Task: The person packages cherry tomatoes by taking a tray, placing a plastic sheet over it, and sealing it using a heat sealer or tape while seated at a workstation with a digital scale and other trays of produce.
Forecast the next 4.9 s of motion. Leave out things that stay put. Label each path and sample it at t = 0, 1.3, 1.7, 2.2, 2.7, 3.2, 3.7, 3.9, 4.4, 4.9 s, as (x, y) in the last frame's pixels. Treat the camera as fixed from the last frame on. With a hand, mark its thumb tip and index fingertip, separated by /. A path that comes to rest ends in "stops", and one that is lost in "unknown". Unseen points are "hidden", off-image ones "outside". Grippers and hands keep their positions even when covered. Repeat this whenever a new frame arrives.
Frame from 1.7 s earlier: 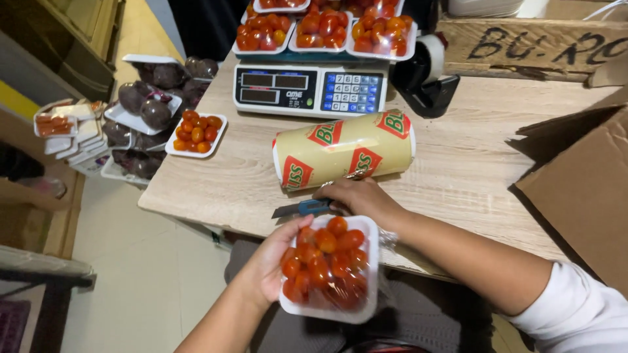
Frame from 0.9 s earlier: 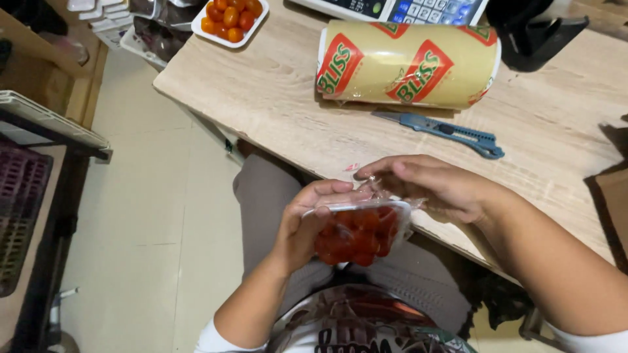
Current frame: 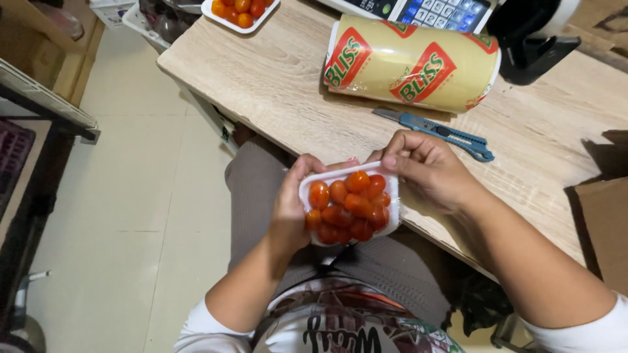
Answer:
film-wrapped white tray of cherry tomatoes: (349, 205) (328, 182) (320, 181) (311, 175) (306, 172) (293, 165) (306, 177) (309, 177) (316, 176) (329, 180)
left hand: (309, 162)/(330, 173) (255, 167)/(307, 151) (254, 163)/(303, 148) (241, 159)/(294, 140) (230, 156)/(285, 142) (223, 157)/(272, 139) (238, 181)/(280, 140) (242, 181)/(282, 141) (251, 184)/(287, 141) (266, 188)/(303, 149)
right hand: (382, 159)/(386, 166) (384, 144)/(375, 141) (408, 117)/(404, 125) (377, 162)/(374, 167) (385, 162)/(381, 136) (379, 162)/(374, 139) (369, 152)/(363, 170) (374, 146)/(369, 154) (393, 127)/(380, 141) (397, 117)/(388, 129)

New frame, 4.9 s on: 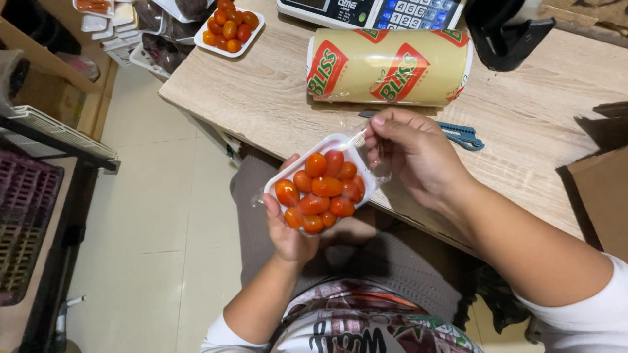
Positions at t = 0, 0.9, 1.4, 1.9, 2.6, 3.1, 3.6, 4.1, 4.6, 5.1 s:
film-wrapped white tray of cherry tomatoes: (320, 184) (337, 187) (349, 187) (351, 189) (344, 174) (324, 181) (306, 133) (291, 156) (305, 162) (310, 159)
left hand: (260, 197)/(293, 158) (275, 191)/(326, 158) (289, 182)/(330, 154) (288, 190)/(318, 163) (284, 157)/(324, 151) (277, 146)/(316, 141) (256, 169)/(312, 130) (225, 169)/(264, 132) (252, 176)/(285, 138) (248, 166)/(285, 135)
right hand: (374, 118)/(367, 130) (377, 103)/(376, 119) (352, 146)/(361, 148) (335, 164)/(304, 174) (399, 97)/(362, 80) (359, 134)/(345, 136) (342, 177)/(344, 145) (366, 142)/(370, 131) (347, 152)/(355, 149) (374, 136)/(374, 139)

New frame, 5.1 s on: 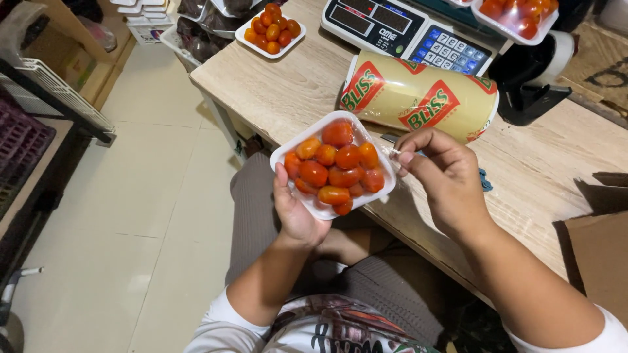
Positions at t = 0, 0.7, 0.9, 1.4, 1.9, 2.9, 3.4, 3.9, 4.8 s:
film-wrapped white tray of cherry tomatoes: (334, 165) (339, 168) (340, 165) (340, 172) (339, 168) (347, 179) (365, 181) (374, 179) (372, 187)
left hand: (274, 159)/(313, 137) (282, 158)/(321, 138) (282, 158)/(322, 137) (286, 161)/(323, 141) (284, 157)/(324, 138) (302, 169)/(338, 153) (316, 176)/(353, 158) (317, 175)/(368, 150) (310, 173)/(360, 157)
right hand: (404, 153)/(403, 156) (402, 155)/(397, 153) (413, 146)/(408, 144) (405, 159)/(394, 159) (418, 136)/(413, 138) (407, 145)/(397, 154) (420, 127)/(416, 135) (433, 120)/(427, 125) (390, 148)/(390, 151)

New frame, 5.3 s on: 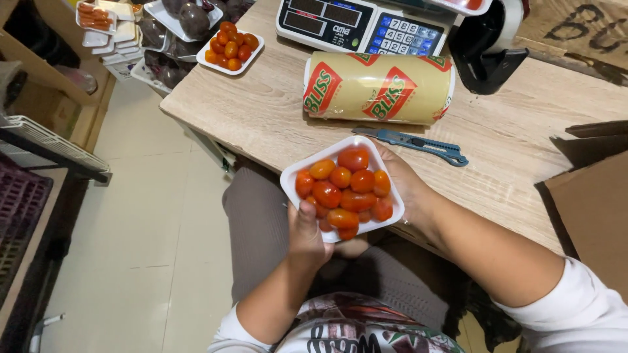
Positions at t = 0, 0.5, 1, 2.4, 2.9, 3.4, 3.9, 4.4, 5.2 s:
film-wrapped white tray of cherry tomatoes: (342, 188) (350, 191) (307, 167) (302, 194) (299, 208) (307, 213) (314, 212) (313, 203) outside
left hand: (308, 200)/(312, 159) (321, 190)/(324, 168) (261, 173)/(284, 153) (244, 176)/(285, 154) (250, 182)/(291, 165) (259, 183)/(303, 167) (263, 184)/(302, 162) (278, 211)/(273, 165) (310, 181)/(303, 148)
right hand: (337, 152)/(338, 152) (354, 142)/(342, 152) (372, 130)/(353, 140) (334, 178)/(326, 162) (315, 182)/(306, 174) (317, 204)/(313, 178) (317, 203)/(315, 173) (332, 183)/(316, 170) outside

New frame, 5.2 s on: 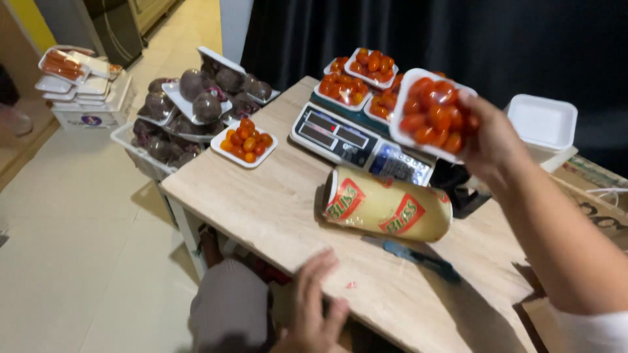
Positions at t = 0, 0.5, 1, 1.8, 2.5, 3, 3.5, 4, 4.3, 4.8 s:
blue utility knife: (414, 256) (414, 256) (414, 256) (407, 262) (485, 282) stops
yellow Bliss cling film roll: (387, 204) (387, 204) (387, 204) (387, 204) (385, 209) (353, 234) (356, 231) stops
right hand: (458, 95)/(433, 96) (440, 81)/(443, 98) (445, 85)/(466, 98) (420, 283)/(413, 265) (432, 240)/(433, 218) (410, 233)/(422, 204) (304, 235)/(309, 222) (314, 204)/(319, 210) (305, 228)/(309, 218) (308, 228)/(313, 227)

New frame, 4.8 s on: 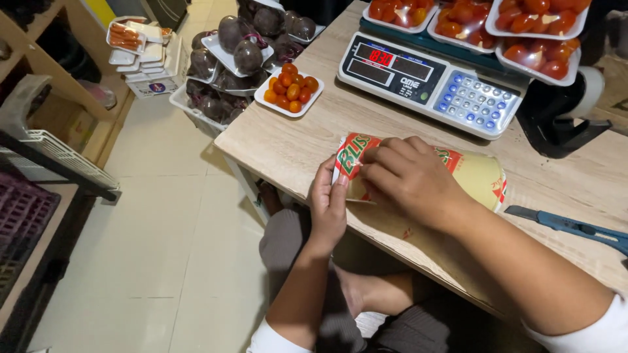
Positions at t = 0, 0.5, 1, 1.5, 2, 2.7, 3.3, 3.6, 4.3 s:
left hand: (340, 174)/(346, 155) (341, 180)/(345, 160) (338, 174)/(345, 156) (373, 175)/(342, 139) (379, 147)/(377, 153) (371, 136)/(392, 118) (413, 159)/(411, 151) (423, 155)/(422, 156) (422, 162)/(433, 159)
right hand: (364, 177)/(369, 175) (370, 161)/(378, 166) (361, 175)/(364, 176) (362, 152)/(373, 146) (399, 151)/(406, 147) (404, 144)/(410, 150) (412, 146)/(413, 148) (444, 158)/(447, 153) (467, 182)/(465, 187)

